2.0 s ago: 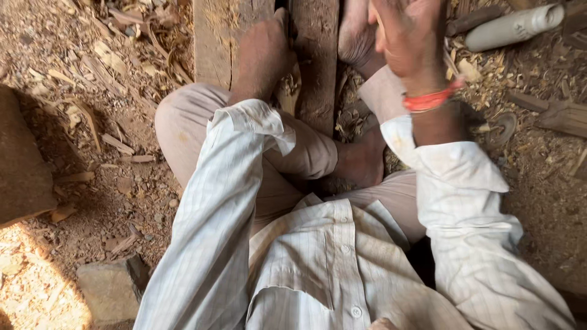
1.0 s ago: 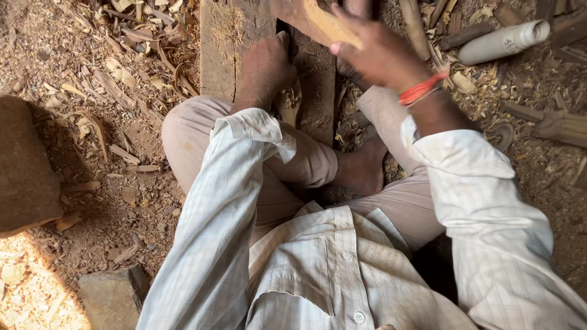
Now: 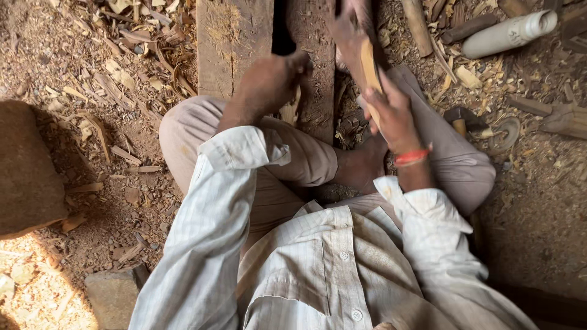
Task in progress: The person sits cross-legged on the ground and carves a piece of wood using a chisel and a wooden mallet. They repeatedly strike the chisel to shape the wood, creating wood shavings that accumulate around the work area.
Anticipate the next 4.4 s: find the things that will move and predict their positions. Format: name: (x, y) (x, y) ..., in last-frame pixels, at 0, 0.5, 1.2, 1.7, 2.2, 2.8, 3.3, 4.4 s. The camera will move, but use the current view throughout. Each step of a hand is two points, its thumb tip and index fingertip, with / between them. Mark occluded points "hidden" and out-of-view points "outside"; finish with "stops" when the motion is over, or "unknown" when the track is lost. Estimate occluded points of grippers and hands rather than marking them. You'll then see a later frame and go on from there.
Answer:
wooden mallet: (361, 60) (372, 76) (325, 13) (363, 9) (361, 79) (374, 66) (351, 41) (339, 46)
thin metal chisel: (304, 62) (292, 31) (285, 26) (282, 29) (291, 34) (300, 38) (306, 35) hidden
left hand: (301, 73)/(299, 67) (291, 47)/(291, 42) (279, 48)/(274, 42) (281, 55)/(277, 46) (305, 52)/(304, 43) (300, 49)/(295, 40) (299, 52)/(299, 39) (297, 55)/(300, 41)
right hand: (366, 89)/(372, 62) (374, 107)/(380, 82) (329, 34)/(334, 5) (334, 23)/(336, 9) (367, 103)/(367, 85) (379, 100)/(386, 72) (358, 70)/(379, 31) (362, 66)/(383, 31)

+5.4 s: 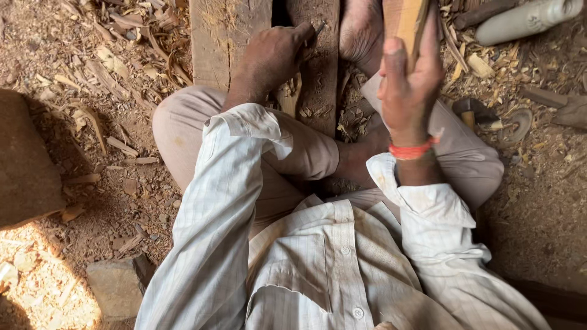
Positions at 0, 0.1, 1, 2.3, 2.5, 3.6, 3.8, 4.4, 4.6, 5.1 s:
wooden mallet: (406, 20) (353, 29) (351, 32) (381, 43) (404, 27) (375, 25) (354, 27) (392, 14) (341, 18) (385, 18)
thin metal chisel: (317, 30) (315, 31) (318, 37) (301, 16) (305, 13) (307, 15) (303, 15) (305, 15) (306, 24) (307, 18)
left hand: (300, 42)/(305, 31) (299, 44)/(306, 34) (303, 49)/(305, 40) (295, 37)/(292, 27) (294, 37)/(294, 25) (300, 38)/(301, 27) (300, 34)/(299, 25) (296, 39)/(296, 22) (290, 45)/(298, 31) (292, 38)/(296, 28)
right hand: (387, 46)/(415, 2) (370, 49)/(395, 6) (363, 56)/(361, 53) (379, 82)/(379, 66) (392, 61)/(403, 26) (363, 51)/(384, 11) (356, 51)/(378, 12) (375, 35)/(389, 4) (350, 49)/(366, 9) (372, 35)/outside

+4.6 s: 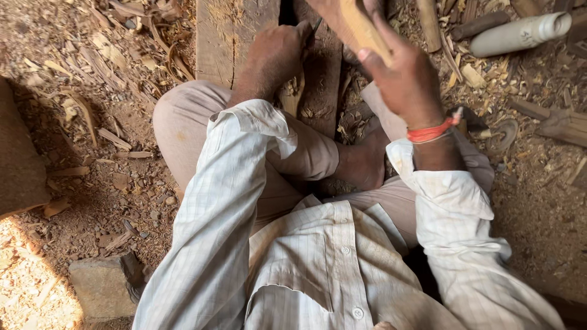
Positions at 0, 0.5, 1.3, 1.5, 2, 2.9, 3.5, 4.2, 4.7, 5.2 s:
wooden mallet: (354, 22) (399, 24) (364, 32) (414, 23) (417, 19) (387, 53) (399, 65) (366, 58) (377, 63) (387, 68)
thin metal chisel: (315, 27) (317, 21) (320, 29) (312, 25) (317, 29) (325, 36) (325, 40) (329, 51) (331, 46) (333, 36)
left hand: (298, 46)/(306, 34) (301, 40)/(305, 31) (296, 43)/(305, 29) (302, 41)/(306, 27) (294, 50)/(300, 30) (315, 52)/(313, 40) (312, 55)/(313, 46) (313, 58)/(319, 50) (311, 59)/(321, 47) (314, 61)/(321, 45)
right hand: (361, 52)/(378, 15) (387, 39)/outside (365, 57)/(388, 16) (396, 44)/(419, 4) (401, 26)/(409, 2) (387, 83)/(381, 79) (399, 104)/(405, 79) (367, 90)/(380, 68) (375, 92)/(386, 69) (386, 100)/(387, 85)

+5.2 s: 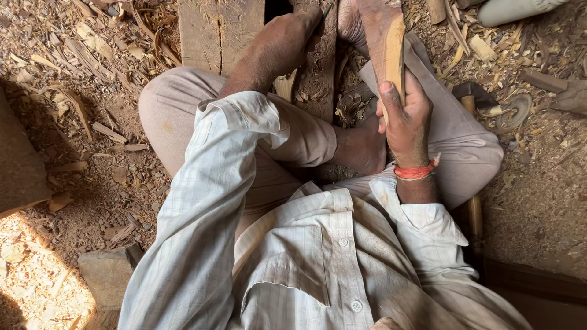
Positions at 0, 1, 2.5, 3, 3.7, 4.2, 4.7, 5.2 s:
wooden mallet: (385, 44) (380, 44) (432, 41) (399, 39) (407, 45) (427, 43) (431, 44) (364, 48)
thin metal chisel: (326, 9) (335, 34) (336, 26) (334, 31) (330, 25) (333, 29) (333, 33) (333, 38)
left hand: (306, 40)/(312, 21) (322, 44)/(322, 38) (321, 40)/(319, 32) (318, 43)/(320, 38) (325, 35)/(318, 32) (323, 39)/(319, 34) (321, 42)/(320, 38) (321, 49)/(322, 43)
right hand: (385, 81)/(386, 63) (381, 78)/(389, 50) (409, 72)/(411, 54) (392, 73)/(407, 47) (406, 80)/(413, 53) (415, 74)/(426, 46) (405, 78)/(423, 49) (381, 84)/(401, 56)

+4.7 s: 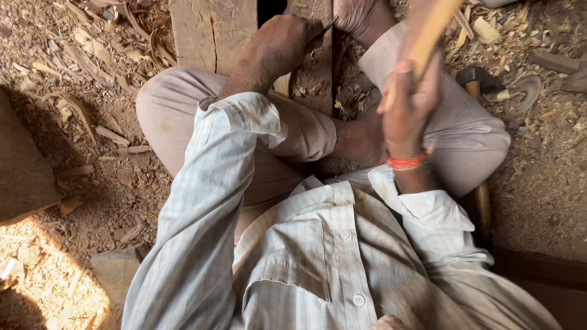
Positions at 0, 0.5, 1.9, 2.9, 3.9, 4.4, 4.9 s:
wooden mallet: (427, 31) (359, 40) (412, 44) (379, 46) (391, 46) (362, 43) (398, 40)
thin metal chisel: (327, 26) (327, 32) (334, 30) (334, 35) (324, 12) (323, 27) (326, 25)
left hand: (316, 36)/(314, 33) (316, 43)/(317, 37) (314, 38)/(320, 32) (313, 40)/(318, 36) (312, 28)/(305, 19) (310, 35)/(306, 26) (308, 37)/(310, 30)
right hand: (401, 69)/(420, 37) (377, 76)/(398, 46) (402, 74)/(415, 47) (370, 83)/(380, 55) (383, 86)/(397, 52) (365, 83)/(383, 51) (382, 79)/(397, 49)

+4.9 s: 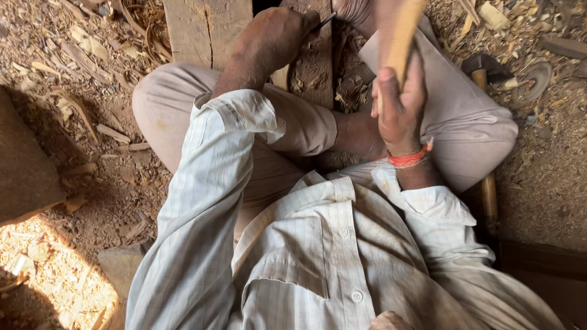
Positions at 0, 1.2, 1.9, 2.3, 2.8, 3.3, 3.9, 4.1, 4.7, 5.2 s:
wooden mallet: (398, 33) (404, 36) (370, 36) (370, 36) (403, 36) (395, 39) (416, 36) (373, 39) (429, 37) (403, 33)
thin metal chisel: (326, 20) (322, 8) (327, 20) (327, 21) (325, 24) (323, 16) (320, 6) stops
left hand: (308, 33)/(309, 26) (313, 25)/(306, 16) (315, 28)/(309, 22) (314, 29)/(311, 21) (314, 34)/(310, 26) (303, 9)/outside (307, 19)/(303, 10) (307, 21)/(306, 14) (311, 20)/(304, 13) (309, 25)/(302, 21)
right hand: (382, 74)/(398, 43) (388, 76)/(419, 36) (368, 74)/(391, 36) (368, 73)/(381, 42) (377, 75)/(396, 46) (383, 81)/(396, 51) (389, 80)/(421, 42) (359, 73)/(385, 43) (403, 78)/(438, 39) (376, 75)/(406, 37)

